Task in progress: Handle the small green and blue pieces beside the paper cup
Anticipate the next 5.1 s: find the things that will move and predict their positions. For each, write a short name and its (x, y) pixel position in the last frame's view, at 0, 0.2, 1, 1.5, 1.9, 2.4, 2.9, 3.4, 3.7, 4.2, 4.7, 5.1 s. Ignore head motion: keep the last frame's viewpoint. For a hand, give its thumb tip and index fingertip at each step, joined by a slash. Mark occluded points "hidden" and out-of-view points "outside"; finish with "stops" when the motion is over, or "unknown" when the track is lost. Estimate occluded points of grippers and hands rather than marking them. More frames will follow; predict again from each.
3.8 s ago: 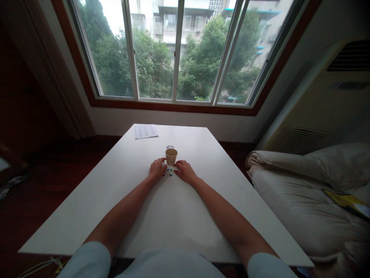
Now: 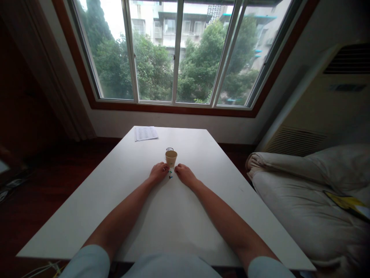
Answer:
left hand: (168, 169)/(169, 169) (168, 169)/(169, 169) (168, 169)/(169, 169) (168, 169)/(169, 170) (168, 168)/(169, 170) (168, 168)/(169, 169) (161, 163)/(163, 163) (161, 163)/(163, 164) (161, 163)/(164, 164) (162, 164)/(164, 164) (164, 165)/(165, 166) (166, 166)/(167, 167)
right hand: (177, 171)/(176, 173) (177, 171)/(176, 172) (178, 166)/(175, 166) (173, 157)/(170, 157) (171, 155)/(168, 156) (172, 156)/(169, 156) (173, 168)/(171, 168) (166, 177)/(167, 173) (166, 178)/(167, 174) (169, 173)/(168, 173) (171, 167)/(170, 169) (176, 159)/(174, 159)

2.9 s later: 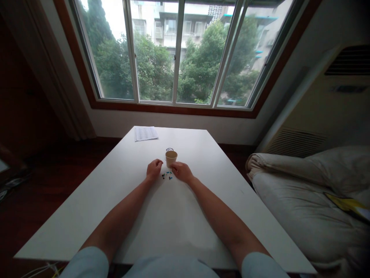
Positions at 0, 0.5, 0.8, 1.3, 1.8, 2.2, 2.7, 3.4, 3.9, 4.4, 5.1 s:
right hand: (173, 169)/(171, 169) (165, 177)/(166, 173) (166, 178)/(167, 174) (168, 174)/(168, 174) (171, 167)/(170, 169) (176, 159)/(174, 160) (177, 159)/(174, 157) (179, 169)/(174, 167) (176, 170)/(173, 169) (175, 168)/(175, 170) (176, 161)/(174, 161)

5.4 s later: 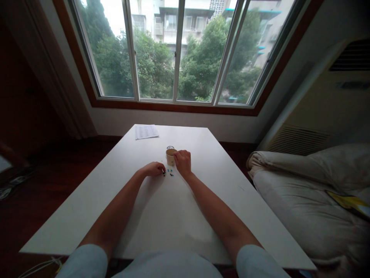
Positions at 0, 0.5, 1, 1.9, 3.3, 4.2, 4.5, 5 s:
left hand: (161, 172)/(165, 173) (163, 177)/(166, 174) (160, 167)/(162, 166) (163, 172)/(170, 169) (172, 175)/(176, 174) (163, 174)/(166, 167) (164, 175)/(166, 170) (163, 170)/(165, 170)
right hand: (175, 155)/(174, 155) (177, 155)/(174, 155) (186, 156)/(184, 156) (185, 157)/(183, 158) (178, 164)/(175, 158) (178, 168)/(177, 169) (173, 172)/(173, 172) (170, 173)/(170, 170)

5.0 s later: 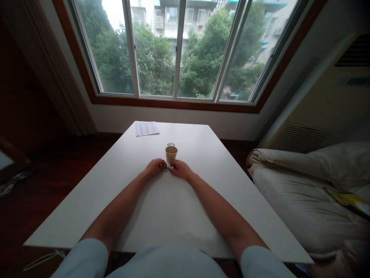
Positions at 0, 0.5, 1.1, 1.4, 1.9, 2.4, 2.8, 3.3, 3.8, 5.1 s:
right hand: (171, 170)/(171, 167) (170, 169)/(171, 168) (173, 166)/(173, 167) (173, 165)/(174, 167) stops

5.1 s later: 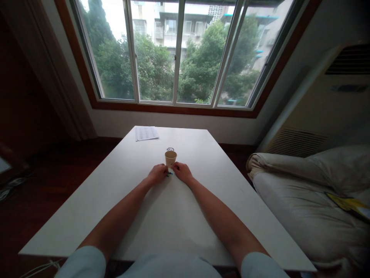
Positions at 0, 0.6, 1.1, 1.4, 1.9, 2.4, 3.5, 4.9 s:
left hand: (165, 172)/(167, 174) (166, 171)/(167, 172) (167, 165)/(167, 165) (167, 155)/(166, 156) (172, 152)/(172, 151) (169, 153)/(172, 151) (164, 169)/(166, 169) (165, 169)/(167, 170)

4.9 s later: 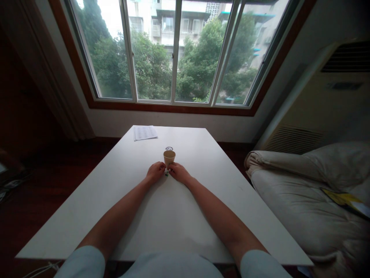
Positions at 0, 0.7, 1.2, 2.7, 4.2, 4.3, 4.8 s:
right hand: (171, 172)/(168, 170) (171, 172)/(169, 172) (171, 173)/(170, 173) (170, 167)/(169, 168) (176, 155)/(173, 155) (177, 155)/(174, 155) (172, 171)/(170, 171)

